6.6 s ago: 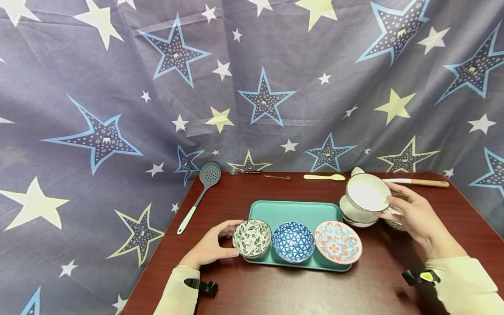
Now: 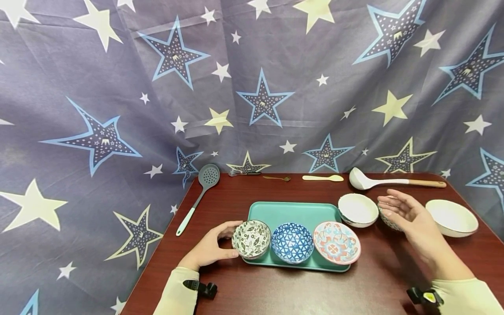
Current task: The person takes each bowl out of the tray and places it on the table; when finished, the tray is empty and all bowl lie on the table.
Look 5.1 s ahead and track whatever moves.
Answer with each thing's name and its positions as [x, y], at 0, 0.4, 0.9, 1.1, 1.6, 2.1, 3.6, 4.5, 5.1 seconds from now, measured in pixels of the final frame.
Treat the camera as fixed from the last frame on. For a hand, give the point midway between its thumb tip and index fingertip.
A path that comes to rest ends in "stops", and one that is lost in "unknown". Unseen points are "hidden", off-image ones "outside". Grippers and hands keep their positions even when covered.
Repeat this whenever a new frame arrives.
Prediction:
pink and light blue patterned bowl: [337, 243] [337, 243] [337, 243] [337, 243] [337, 243] [337, 243] [338, 242] [356, 244] [368, 248]
right hand: [378, 201] [354, 212] [342, 226] [339, 231] [337, 237] [335, 240] [334, 240] [353, 243] [364, 246]

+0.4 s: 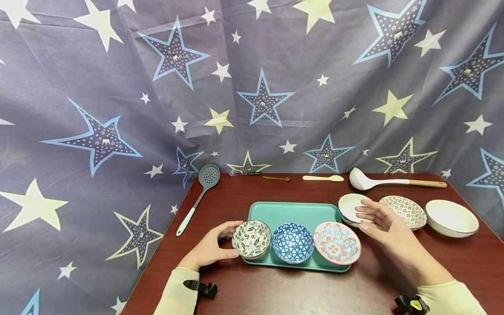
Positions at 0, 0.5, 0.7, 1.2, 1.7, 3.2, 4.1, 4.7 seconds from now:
pink and light blue patterned bowl: [337, 243] [337, 243] [337, 243] [337, 243] [337, 243] [338, 242] [356, 245] [369, 248]
right hand: [354, 212] [342, 226] [339, 231] [337, 237] [335, 240] [335, 240] [353, 243] [364, 246]

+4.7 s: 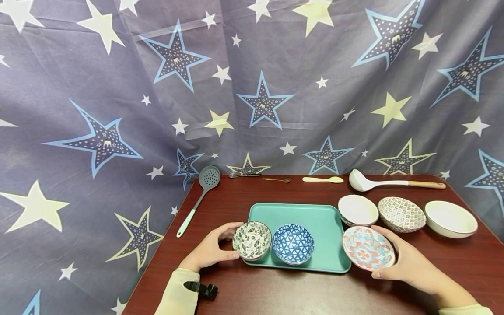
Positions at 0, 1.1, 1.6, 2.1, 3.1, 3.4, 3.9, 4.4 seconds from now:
right hand: [364, 247] [367, 247] [367, 248] [368, 244] [343, 224] [327, 223] [306, 228] [293, 234]

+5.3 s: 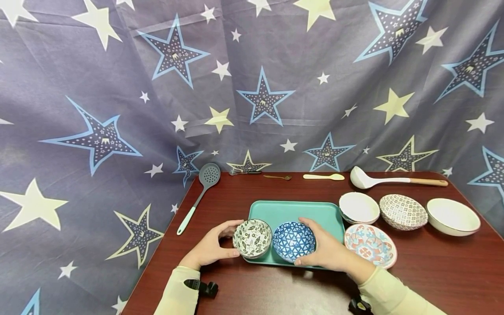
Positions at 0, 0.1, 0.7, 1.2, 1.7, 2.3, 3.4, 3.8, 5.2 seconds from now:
blue triangle-patterned bowl: [294, 242] [294, 241] [294, 241] [294, 241] [294, 241] [294, 241] [300, 232] [307, 225] [351, 219]
right hand: [291, 238] [292, 238] [291, 240] [291, 239] [290, 239] [290, 239] [295, 230] [302, 223] [345, 216]

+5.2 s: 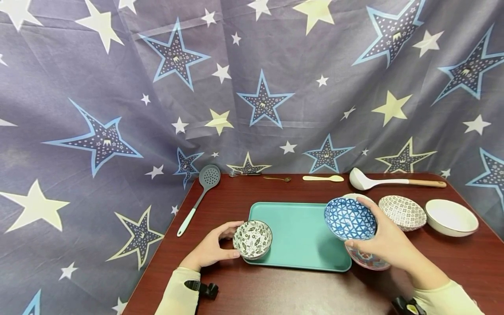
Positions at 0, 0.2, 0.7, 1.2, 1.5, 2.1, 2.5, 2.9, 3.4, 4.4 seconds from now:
blue triangle-patterned bowl: [350, 220] [359, 220] [385, 227] [405, 233] [417, 236] [426, 244] [426, 249] [425, 250] [425, 254] [426, 255]
right hand: [344, 217] [353, 218] [378, 223] [400, 228] [411, 232] [422, 238] [422, 241] [421, 244] stops

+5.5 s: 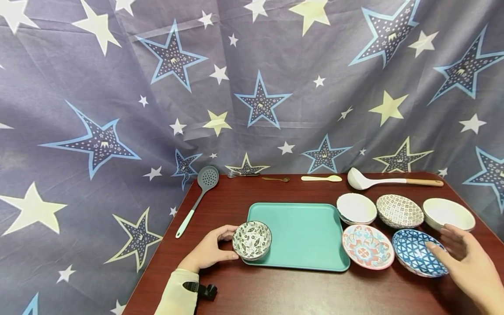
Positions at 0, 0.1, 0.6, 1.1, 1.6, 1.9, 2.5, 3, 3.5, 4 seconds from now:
right hand: [431, 232] [431, 228] [394, 216] [351, 208] [322, 208] [311, 211] [297, 216] [287, 220] [280, 223] [275, 224]

